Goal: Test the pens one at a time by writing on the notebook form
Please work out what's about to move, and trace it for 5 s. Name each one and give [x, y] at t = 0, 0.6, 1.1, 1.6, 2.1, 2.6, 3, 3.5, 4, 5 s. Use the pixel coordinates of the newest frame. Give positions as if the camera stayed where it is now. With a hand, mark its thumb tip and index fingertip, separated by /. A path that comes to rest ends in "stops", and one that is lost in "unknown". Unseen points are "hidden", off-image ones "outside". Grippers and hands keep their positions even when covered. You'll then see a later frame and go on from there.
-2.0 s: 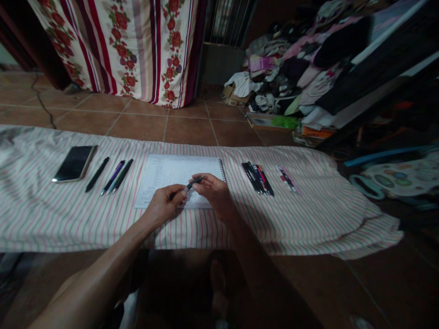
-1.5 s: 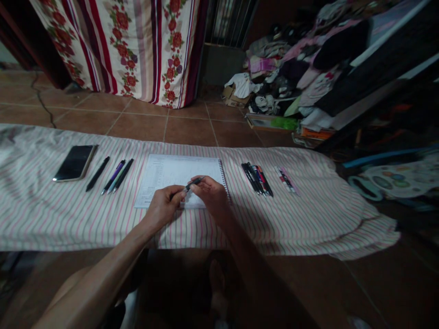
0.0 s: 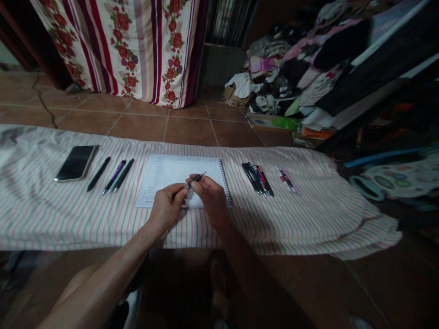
black and clear retractable pen: [189, 186] [182, 180] [179, 180] [187, 188] stops
left hand: [187, 190]/[190, 192] [185, 186]/[186, 186] [183, 184]/[182, 175] [192, 193]/[191, 186] stops
right hand: [191, 182]/[189, 177] [205, 189]/[205, 184] [202, 189]/[199, 188] [209, 174]/[207, 171] [207, 176]/[204, 173] [205, 177]/[202, 174] [204, 179]/[201, 175] stops

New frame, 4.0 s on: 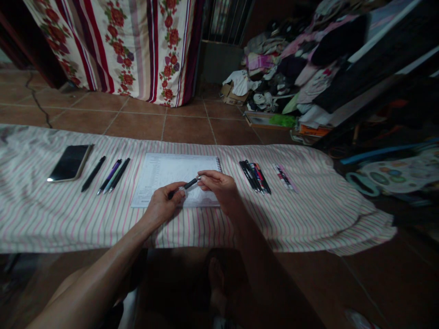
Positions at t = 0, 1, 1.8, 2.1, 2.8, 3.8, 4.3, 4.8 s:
black and clear retractable pen: [185, 187] [184, 187] [181, 187] [181, 187] [182, 189] [174, 187] stops
left hand: [185, 192]/[187, 185] [185, 192]/[188, 185] [182, 190]/[185, 185] [180, 189]/[184, 183] [178, 193]/[184, 186] [171, 190]/[176, 184] stops
right hand: [200, 177]/[198, 174] [199, 177]/[198, 174] [195, 180]/[195, 179] [194, 178]/[197, 184] [193, 175]/[197, 197] [189, 183]/[189, 180] [189, 179]/[194, 194] [192, 174]/[187, 175]

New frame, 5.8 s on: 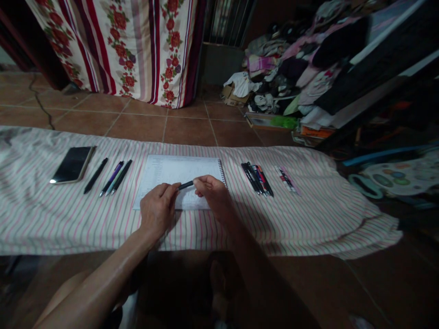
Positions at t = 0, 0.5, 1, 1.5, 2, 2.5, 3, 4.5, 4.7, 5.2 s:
black and clear retractable pen: [179, 188] [186, 190] [191, 192] [187, 188] [190, 190] [186, 189] [189, 191] [187, 189] stops
left hand: [177, 191]/[179, 184] [191, 192]/[192, 192] [198, 194]/[198, 197] [190, 192]/[192, 187] [197, 194]/[198, 197] [189, 193]/[190, 190] [196, 193]/[196, 197] [190, 192]/[192, 190] stops

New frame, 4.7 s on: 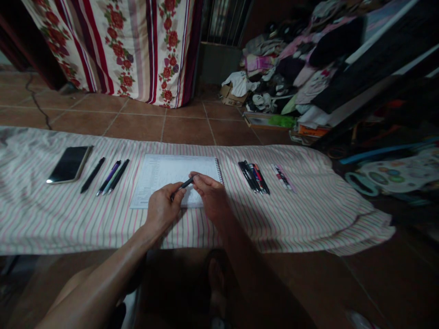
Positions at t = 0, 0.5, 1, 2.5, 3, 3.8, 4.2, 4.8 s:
left hand: [183, 190]/[185, 186] [184, 191]/[186, 188] [190, 190]/[192, 192] [184, 191]/[186, 190] [184, 190]/[186, 187] [185, 192]/[189, 192] [182, 191]/[184, 186] [188, 191]/[190, 192]

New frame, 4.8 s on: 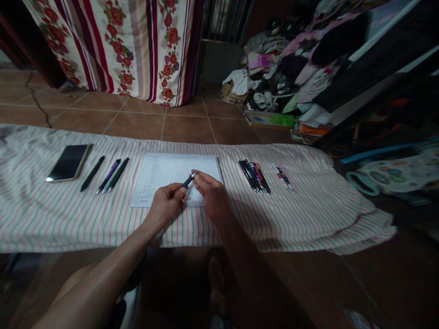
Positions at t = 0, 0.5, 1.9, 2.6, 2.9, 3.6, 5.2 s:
black and clear retractable pen: [184, 186] [182, 186] [195, 181] [197, 178] [196, 179] [194, 180] [160, 175]
left hand: [188, 189]/[190, 190] [184, 189]/[186, 187] [189, 188]/[189, 192] [191, 188]/[190, 191] [192, 184]/[192, 195] [195, 190]/[194, 191] [147, 203]/[153, 199]
right hand: [196, 175]/[193, 171] [195, 176]/[192, 173] [211, 169]/[209, 167] [206, 169]/[205, 164] [199, 174]/[196, 171] [199, 177]/[198, 166] [143, 173]/[145, 172]

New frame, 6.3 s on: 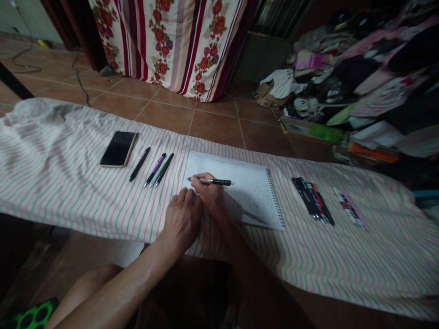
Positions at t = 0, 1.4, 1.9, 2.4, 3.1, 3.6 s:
black and clear retractable pen: [211, 181] [214, 181] [213, 181] [212, 182] [219, 186] [210, 189]
left hand: [197, 207]/[201, 202] [196, 207]/[201, 202] [196, 206]/[200, 204] [195, 207]/[199, 203] [196, 214]/[199, 211] [200, 228]/[204, 208]
right hand: [192, 178]/[193, 179] [196, 176]/[196, 177] [195, 178]/[195, 179] [194, 180]/[194, 182] [200, 180]/[200, 183] [193, 188]/[193, 191]

